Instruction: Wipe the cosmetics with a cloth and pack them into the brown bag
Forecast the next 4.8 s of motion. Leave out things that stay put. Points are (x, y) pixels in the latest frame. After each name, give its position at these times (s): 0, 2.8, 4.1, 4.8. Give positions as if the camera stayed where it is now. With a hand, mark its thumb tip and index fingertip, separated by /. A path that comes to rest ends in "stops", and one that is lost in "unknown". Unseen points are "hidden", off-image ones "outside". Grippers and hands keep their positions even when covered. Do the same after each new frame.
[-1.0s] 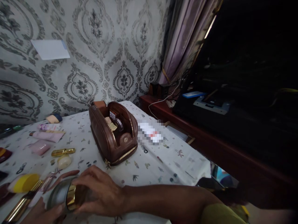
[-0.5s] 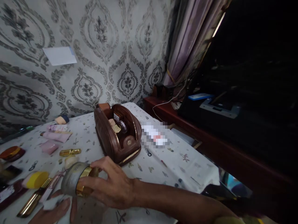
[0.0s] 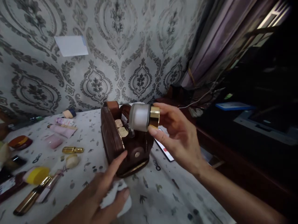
white cloth: (116, 197) (126, 190) (83, 183) (38, 158)
left hand: (116, 188)/(119, 153) (129, 185)/(133, 157) (90, 175)/(96, 174) (41, 151)/(47, 150)
right hand: (150, 127)/(153, 105) (129, 141)/(130, 138) (123, 183)/(113, 184) (67, 205)/(71, 204)

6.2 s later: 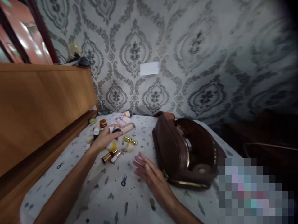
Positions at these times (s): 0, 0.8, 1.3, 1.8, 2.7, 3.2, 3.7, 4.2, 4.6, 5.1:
white cloth: hidden (158, 177) (138, 154) (144, 160) (137, 158) (134, 157) (143, 162) (157, 169) (144, 156) (137, 167)
beige foundation bottle with black cap: hidden hidden (149, 179) (156, 177) (155, 171) (151, 173) (160, 164) (154, 166) (151, 168) (150, 169)
right hand: (147, 163)/(139, 155) (160, 168)/(154, 163) (153, 180)/(142, 162) (161, 176)/(150, 165) (162, 176)/(144, 169) (153, 181)/(144, 165) (156, 170)/(152, 165) (152, 171)/(148, 167) (148, 174)/(147, 170) (148, 174)/(146, 172)

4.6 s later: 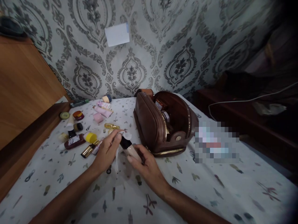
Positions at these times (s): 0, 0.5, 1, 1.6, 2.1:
white cloth: (122, 141) (116, 154) (127, 165) (120, 151) (118, 155)
left hand: (121, 135)/(127, 132) (123, 134)/(126, 141) (127, 141)/(127, 148) (126, 137)/(129, 136) (122, 135)/(125, 136)
right hand: (128, 157)/(128, 153) (128, 157)/(127, 155) (129, 153)/(126, 156) (132, 152)/(128, 156) (128, 157)/(126, 163)

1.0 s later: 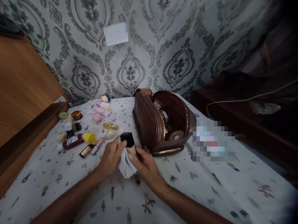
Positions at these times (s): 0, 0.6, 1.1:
white cloth: (126, 164) (119, 150) (116, 154)
beige foundation bottle with black cap: (129, 144) (129, 147) (126, 150)
left hand: (126, 140)/(126, 147) (124, 136)/(127, 135) (120, 134)/(124, 135)
right hand: (128, 153)/(125, 155) (131, 151)/(126, 155) (127, 156)/(124, 162)

